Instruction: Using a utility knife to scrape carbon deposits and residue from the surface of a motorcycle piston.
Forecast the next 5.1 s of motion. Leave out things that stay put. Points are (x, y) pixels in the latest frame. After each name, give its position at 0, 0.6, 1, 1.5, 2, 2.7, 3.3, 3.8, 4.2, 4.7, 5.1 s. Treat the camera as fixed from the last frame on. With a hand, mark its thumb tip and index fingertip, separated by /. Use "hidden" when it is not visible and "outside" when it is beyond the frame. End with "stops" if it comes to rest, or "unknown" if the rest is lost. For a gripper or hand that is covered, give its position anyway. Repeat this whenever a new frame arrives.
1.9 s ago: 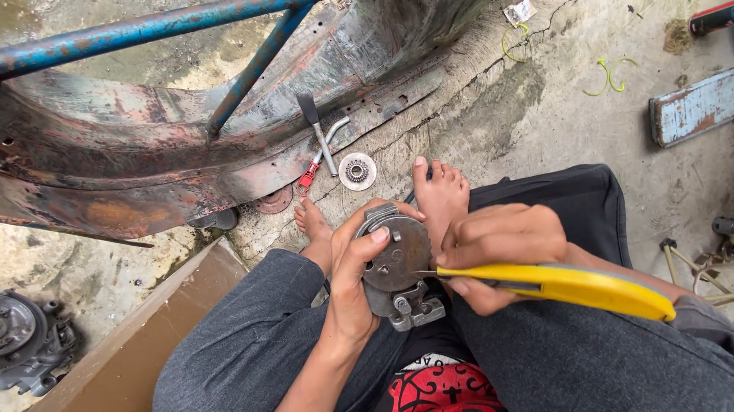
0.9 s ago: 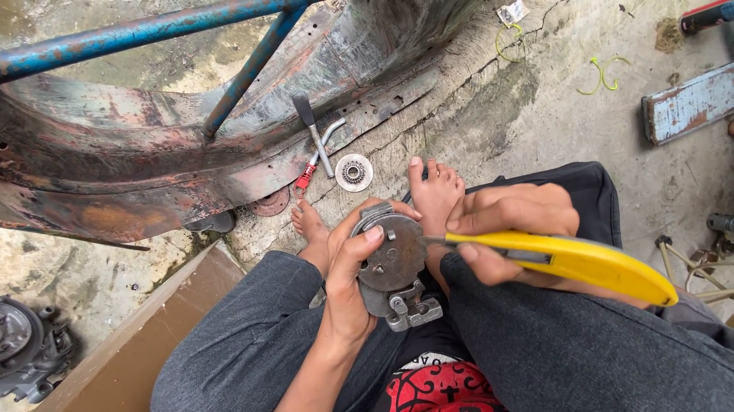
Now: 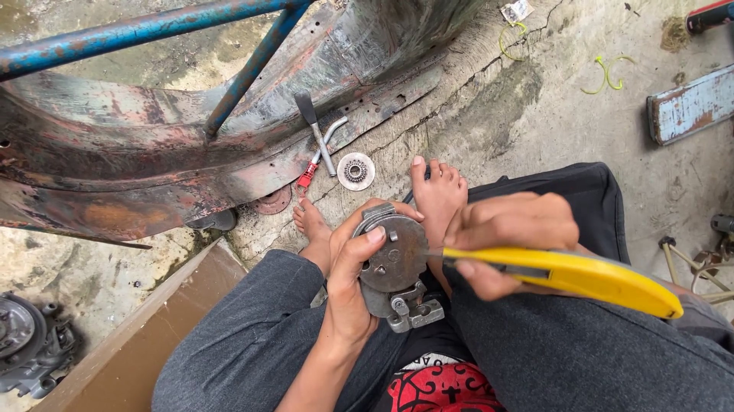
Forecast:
right hand: (459, 260)/(460, 253) (465, 251)/(466, 238) (466, 247)/(469, 235) (464, 260)/(466, 246) (461, 251)/(465, 240) (463, 251)/(465, 239) (467, 251)/(468, 238) (465, 257)/(466, 244) (468, 253)/(470, 238) (459, 263)/(458, 252) (460, 254)/(462, 244)

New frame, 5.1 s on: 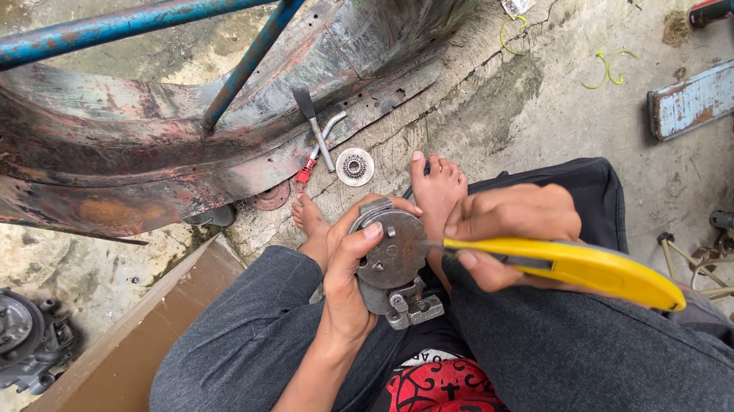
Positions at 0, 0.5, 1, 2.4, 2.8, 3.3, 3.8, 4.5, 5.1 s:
yellow utility knife: (562, 262) (562, 262) (558, 260) (556, 260) (556, 259) (556, 258) (561, 258) (568, 288) (553, 309)
round grey metal engine part: (392, 261) (394, 261) (391, 262) (393, 262) (392, 262) (391, 263) (396, 269) (411, 277) (413, 281)
left hand: (372, 231)/(404, 213) (375, 233)/(414, 214) (371, 232)/(413, 214) (373, 236)/(413, 215) (372, 235)/(412, 214) (371, 236)/(410, 212) (376, 235)/(424, 220) (395, 265)/(432, 226) (411, 293)/(428, 236)
right hand: (461, 253)/(463, 243) (458, 259)/(458, 247) (456, 261)/(458, 247) (456, 259)/(456, 246) (454, 258)/(456, 244) (455, 260)/(456, 244) (460, 258)/(460, 236) (447, 254)/(471, 251) (440, 268)/(460, 271)

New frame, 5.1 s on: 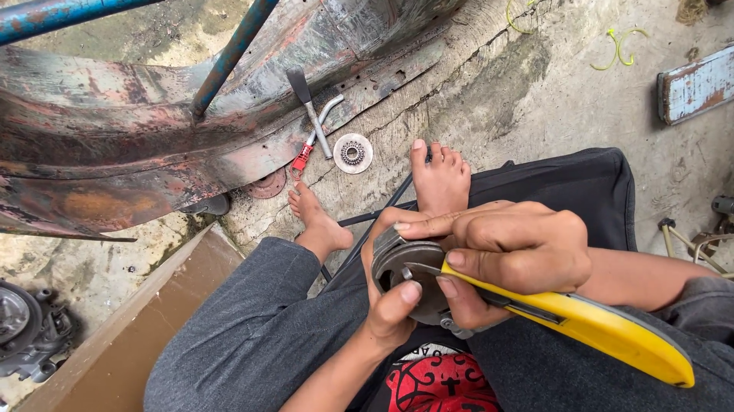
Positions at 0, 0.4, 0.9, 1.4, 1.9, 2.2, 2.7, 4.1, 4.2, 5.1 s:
yellow utility knife: (565, 315) (568, 312) (581, 308) (575, 308) (578, 286) (579, 285) (580, 284) (585, 278) (582, 269) (583, 261)
round grey metal engine part: (414, 280) (414, 287) (415, 289) (415, 283) (414, 270) (415, 270) (415, 271) (408, 271) (405, 269) (404, 263)
left hand: (412, 294)/(430, 231) (422, 300)/(434, 246) (414, 306)/(434, 250) (372, 303)/(423, 238) (343, 267)/(419, 217) (341, 268)/(417, 222) (344, 266)/(424, 215) (393, 251)/(420, 224) (389, 248)/(420, 222) (388, 239)/(420, 218)
right hand: (443, 269)/(465, 273) (448, 294)/(461, 286) (461, 291)/(471, 282) (463, 280)/(470, 275) (461, 261)/(477, 254) (460, 263)/(475, 252) (461, 261)/(476, 250) (457, 266)/(465, 268) (459, 247)/(471, 251) (457, 239)/(473, 242)

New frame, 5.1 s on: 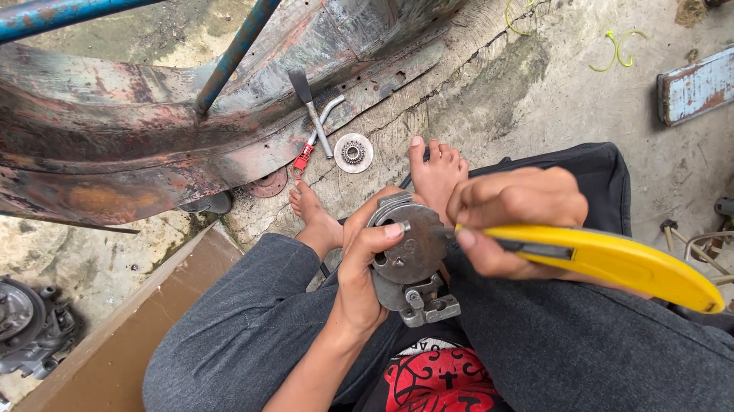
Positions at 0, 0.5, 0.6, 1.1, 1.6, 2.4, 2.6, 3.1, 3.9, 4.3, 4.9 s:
yellow utility knife: (584, 253) (588, 256) (593, 252) (597, 262) (591, 268) (590, 247) (584, 247) (596, 248) (594, 265) (598, 253) (602, 253)
right hand: (459, 232)/(475, 235) (458, 244)/(476, 242) (465, 230)/(483, 230) (468, 245)/(481, 249) (461, 254)/(474, 256) (463, 242)/(476, 248) (457, 234)/(472, 234) (469, 227)/(486, 233) (461, 252)/(477, 253) (468, 241)/(481, 249) (471, 231)/(486, 240)

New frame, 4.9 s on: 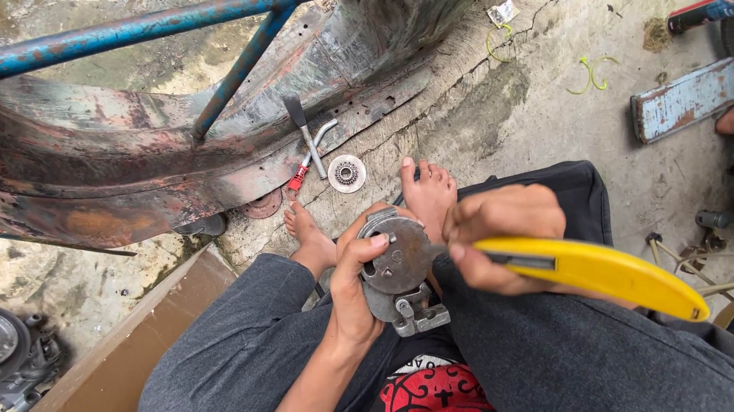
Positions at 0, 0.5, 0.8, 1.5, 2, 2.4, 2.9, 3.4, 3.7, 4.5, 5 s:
yellow utility knife: (572, 264) (566, 280) (569, 261) (566, 263) (560, 279) (567, 270) (562, 285) (564, 268) (565, 278) (564, 262) (562, 281)
left hand: (379, 241)/(411, 225) (377, 242)/(408, 223) (373, 239)/(406, 220) (376, 242)/(410, 225) (382, 245)/(415, 226) (379, 244)/(414, 224) (371, 243)/(406, 221) (369, 240)/(404, 219) (368, 246)/(400, 219) (363, 242)/(398, 217) (369, 244)/(403, 218)
right hand: (454, 247)/(468, 255) (448, 263)/(463, 268) (450, 241)/(470, 244) (449, 246)/(461, 250) (444, 268)/(455, 268) (451, 256)/(459, 259) (444, 269)/(456, 271) (448, 247)/(459, 253) (447, 262)/(460, 271) (445, 244)/(460, 248) (443, 270)/(455, 273)

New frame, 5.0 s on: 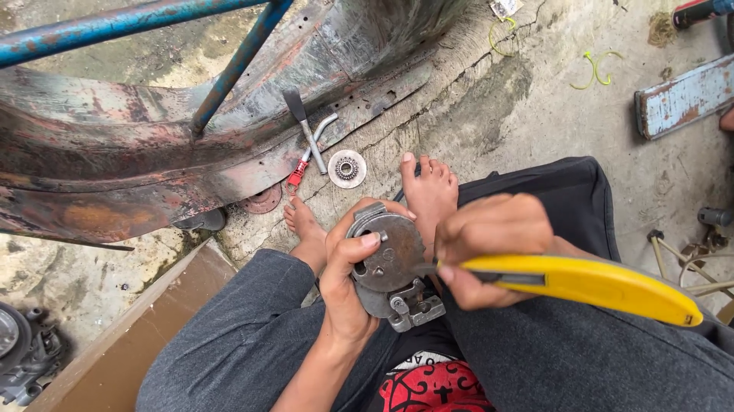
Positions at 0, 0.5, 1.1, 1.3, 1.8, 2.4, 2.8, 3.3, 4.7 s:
yellow utility knife: (564, 280) (562, 276) (563, 283) (563, 284) (561, 270) (560, 277) (562, 275) (559, 277) (558, 263)
right hand: (444, 269)/(456, 272) (445, 258)/(456, 261) (442, 268)/(459, 272) (443, 271)/(460, 276) (444, 248)/(458, 254) (440, 262)/(456, 264) (441, 261)/(451, 262) (433, 258)/(449, 271) (436, 236)/(460, 249)

